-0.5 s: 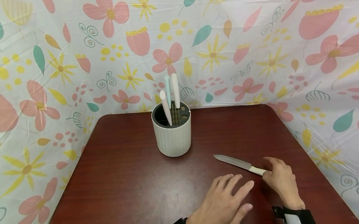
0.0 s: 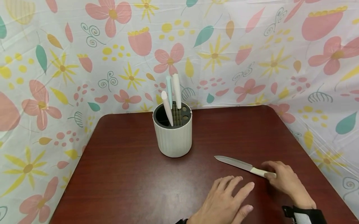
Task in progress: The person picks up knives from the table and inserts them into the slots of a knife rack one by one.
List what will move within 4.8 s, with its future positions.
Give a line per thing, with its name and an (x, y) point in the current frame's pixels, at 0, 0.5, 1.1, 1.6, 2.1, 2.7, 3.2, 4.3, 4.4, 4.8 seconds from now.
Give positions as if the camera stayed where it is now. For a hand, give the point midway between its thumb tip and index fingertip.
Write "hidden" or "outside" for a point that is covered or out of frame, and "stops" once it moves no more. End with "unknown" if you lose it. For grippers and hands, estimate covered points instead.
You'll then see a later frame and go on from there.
cream-handled knife: (251, 169) (252, 169) (254, 169) (256, 163) (252, 159) (245, 147) (237, 142) (225, 143) (222, 144) (216, 148)
left hand: (258, 195) (256, 195) (255, 192) (252, 188) (249, 183) (242, 172) (235, 160) (227, 149) (226, 150) (220, 152)
right hand: (269, 170) (270, 176) (273, 176) (279, 167) (275, 156) (263, 142) (252, 138) (224, 146) (221, 147) (215, 150)

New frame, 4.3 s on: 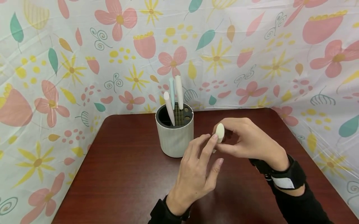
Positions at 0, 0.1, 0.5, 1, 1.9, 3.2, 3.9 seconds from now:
cream-handled knife: (219, 137) (216, 138) (211, 141) (204, 147) (199, 153) (180, 124) (176, 107)
left hand: (225, 147) (224, 147) (218, 149) (213, 155) (204, 158) (189, 128) (183, 106)
right hand: (222, 144) (220, 145) (213, 148) (205, 153) (202, 161) (196, 105) (194, 107)

